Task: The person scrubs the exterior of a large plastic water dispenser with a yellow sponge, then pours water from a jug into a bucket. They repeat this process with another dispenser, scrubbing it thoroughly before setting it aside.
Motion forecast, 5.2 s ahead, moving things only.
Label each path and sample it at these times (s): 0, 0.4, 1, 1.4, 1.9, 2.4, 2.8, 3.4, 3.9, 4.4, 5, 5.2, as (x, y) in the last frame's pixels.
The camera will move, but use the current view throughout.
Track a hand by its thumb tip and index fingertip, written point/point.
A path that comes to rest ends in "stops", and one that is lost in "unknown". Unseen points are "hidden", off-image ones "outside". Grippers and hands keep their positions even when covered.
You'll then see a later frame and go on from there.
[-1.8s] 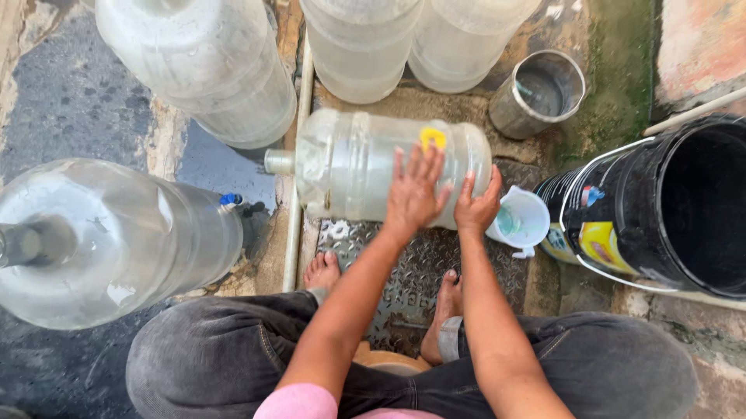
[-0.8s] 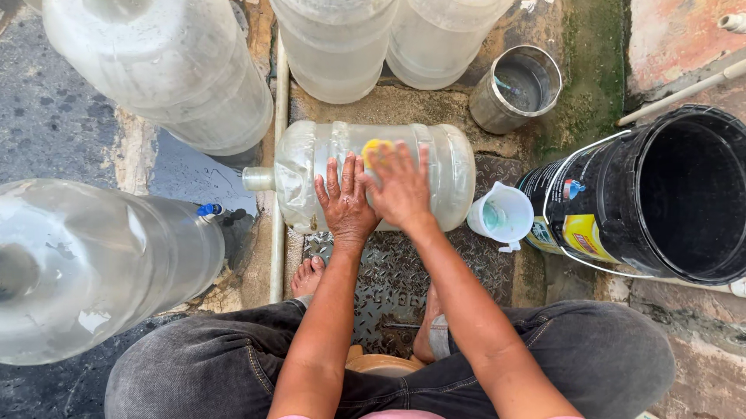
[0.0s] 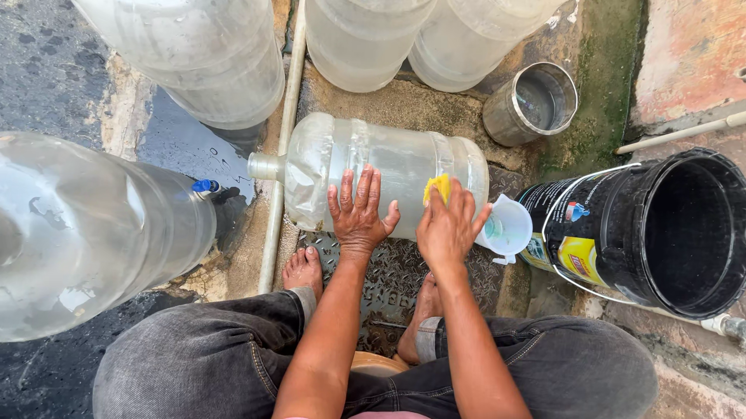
large clear plastic water bottle: (382, 177) (374, 177) (379, 187) (379, 187) (385, 190) (383, 184) (386, 187) (391, 191) (391, 193) (392, 196) (394, 193) (387, 194)
yellow sponge: (437, 190) (452, 138) (446, 140) (454, 154) (374, 156) (336, 182) (408, 162) (362, 178) (409, 173) (454, 173) (447, 172) (376, 185)
left hand: (391, 199)/(373, 170) (390, 200)/(370, 172) (393, 213)/(373, 186) (390, 217)/(365, 192) (388, 225)/(367, 199) (390, 225)/(367, 199) (392, 223)/(370, 202) (391, 227)/(371, 201) (394, 228)/(373, 203) (395, 231)/(371, 207) (394, 225)/(370, 200) (385, 223)/(367, 197)
right hand: (427, 202)/(431, 183) (444, 151)/(451, 138) (427, 142)/(448, 133) (425, 167)/(449, 145) (364, 177)/(388, 144) (342, 204)/(353, 166) (389, 185)/(413, 152) (358, 205)/(381, 167) (389, 198)/(414, 166) (422, 188)/(453, 165) (415, 191)/(447, 166) (369, 212)/(393, 177)

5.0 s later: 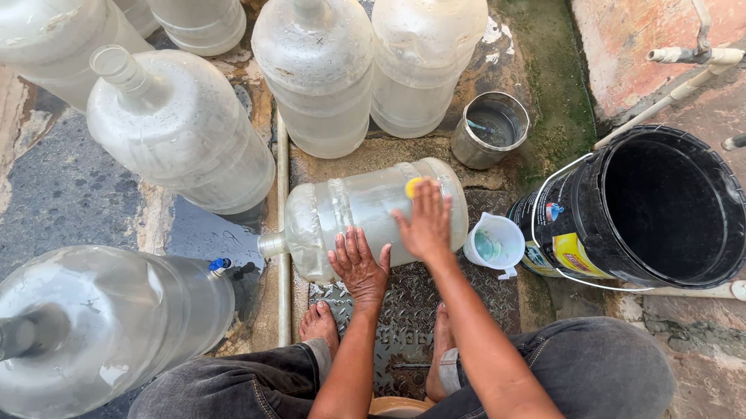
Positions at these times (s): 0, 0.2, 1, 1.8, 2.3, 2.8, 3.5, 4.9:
yellow sponge: (416, 189) (357, 214) (445, 182) (429, 177) (427, 182) (430, 180) (428, 180) (386, 200)
left hand: (385, 246)/(355, 229) (377, 247)/(353, 227) (386, 244)/(354, 226) (385, 228)/(356, 213) (512, 412)/(519, 409) outside outside (361, 211)/(339, 194)
right hand: (392, 212)/(416, 183) (355, 238)/(371, 205) (421, 196)/(447, 175) (405, 198)/(432, 172) (404, 201)/(431, 175) (406, 202)/(433, 177) (403, 200)/(430, 173) (377, 216)/(393, 191)

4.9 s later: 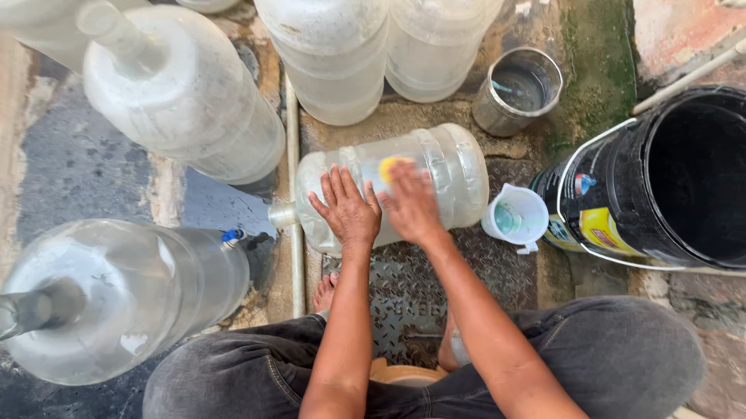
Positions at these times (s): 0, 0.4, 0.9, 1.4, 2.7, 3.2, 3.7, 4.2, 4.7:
large clear plastic water bottle: (390, 187) (385, 182) (387, 181) (382, 167) (380, 175) (379, 180) (382, 172) stops
yellow sponge: (393, 170) (436, 139) (435, 129) (505, 149) (436, 126) (378, 162) (375, 143) (329, 157) (308, 150)
left hand: (365, 183)/(341, 165) (358, 187)/(341, 169) (357, 186)/(337, 168) (351, 171)/(332, 157) (358, 188)/(336, 172) (398, 186)/(372, 157) (410, 161)/(378, 134) (361, 173)/(335, 149) (352, 158)/(317, 141)
right hand: (383, 188)/(400, 160) (404, 156)/(428, 133) (400, 146)/(427, 120) (501, 167)/(502, 163) (385, 158)/(407, 126) (433, 120)/(468, 106) (456, 149)/(480, 146) (454, 146)/(480, 138) (421, 123)/(427, 113)

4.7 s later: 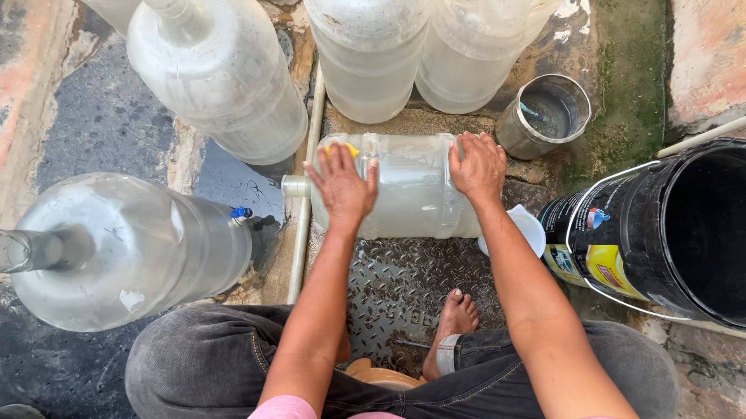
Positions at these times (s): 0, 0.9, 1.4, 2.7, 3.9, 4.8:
large clear plastic water bottle: (400, 186) (402, 194) (405, 188) (398, 185) (403, 180) (414, 207)
yellow sponge: (340, 152) (433, 174) (420, 162) (470, 148) (459, 149) hidden
left hand: (380, 169)/(350, 146) (449, 203)/(428, 165) (434, 201)/(426, 169) (383, 197)/(365, 172) (377, 186)/(361, 164) (391, 209)/(381, 153)
right hand: (451, 150)/(459, 142) (462, 159)/(464, 151) (461, 153)/(464, 149) (465, 150)/(479, 134) (450, 155)/(465, 130) (386, 188)/(394, 159)

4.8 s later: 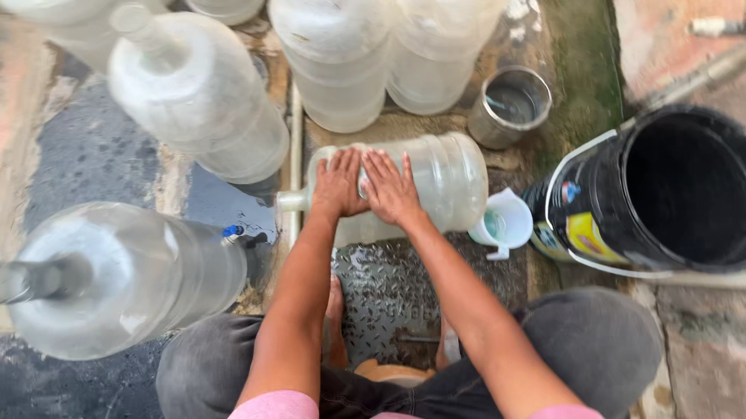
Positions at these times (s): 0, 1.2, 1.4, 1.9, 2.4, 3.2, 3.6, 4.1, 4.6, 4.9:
large clear plastic water bottle: (396, 189) (388, 171) (389, 170) (389, 170) (388, 171) (382, 168) (383, 169) (385, 165) stops
yellow sponge: hidden (441, 144) (366, 159) (372, 149) (405, 140) (392, 148) (363, 165) (354, 160) (413, 134) (410, 135)
left hand: (375, 193)/(359, 139) (378, 183)/(349, 141) (376, 181)/(351, 142) (373, 193)/(346, 150) (378, 199)/(342, 157) (371, 199)/(331, 161) (367, 201)/(336, 169) (366, 199)/(338, 169) (379, 207)/(339, 172) (380, 209)/(336, 177)
right hand: (368, 172)/(373, 144) (437, 149)/(451, 129) (377, 165)/(384, 142) (367, 171)/(385, 142) (377, 167)/(402, 139) (375, 180)/(394, 149) (351, 197)/(368, 161) (342, 196)/(359, 159) (376, 172)/(401, 141) (391, 165)/(407, 138)

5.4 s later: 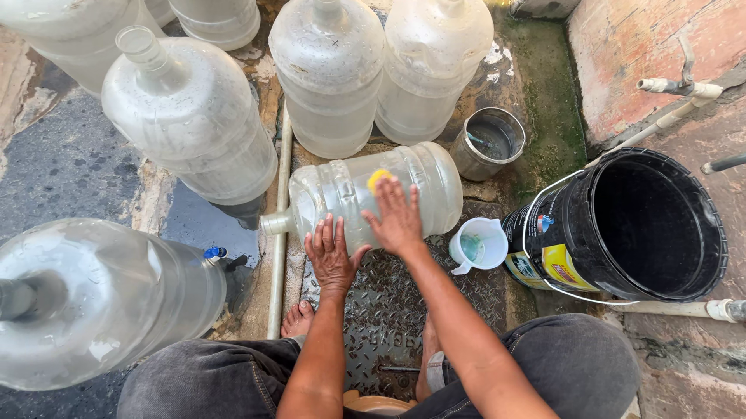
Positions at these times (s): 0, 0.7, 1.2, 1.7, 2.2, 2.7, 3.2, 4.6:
large clear plastic water bottle: (373, 198) (376, 206) (373, 200) (372, 215) stops
yellow sponge: (380, 182) (435, 175) (396, 175) (367, 188) (423, 173) (360, 196) (391, 201) (355, 189)
left hand: (366, 250)/(338, 223) (376, 242)/(340, 205) (360, 250)/(327, 224) (356, 221)/(336, 191) (371, 228)/(337, 202) (381, 225)/(361, 197) (405, 224)/(397, 197) (387, 212)/(364, 189)
right hand: (367, 211)/(384, 181) (409, 194)/(431, 172) (373, 208)/(388, 179) (353, 218)/(366, 190) (389, 195)/(411, 173) (387, 197)/(386, 188) (408, 200)/(414, 182) (500, 198)/(490, 202)

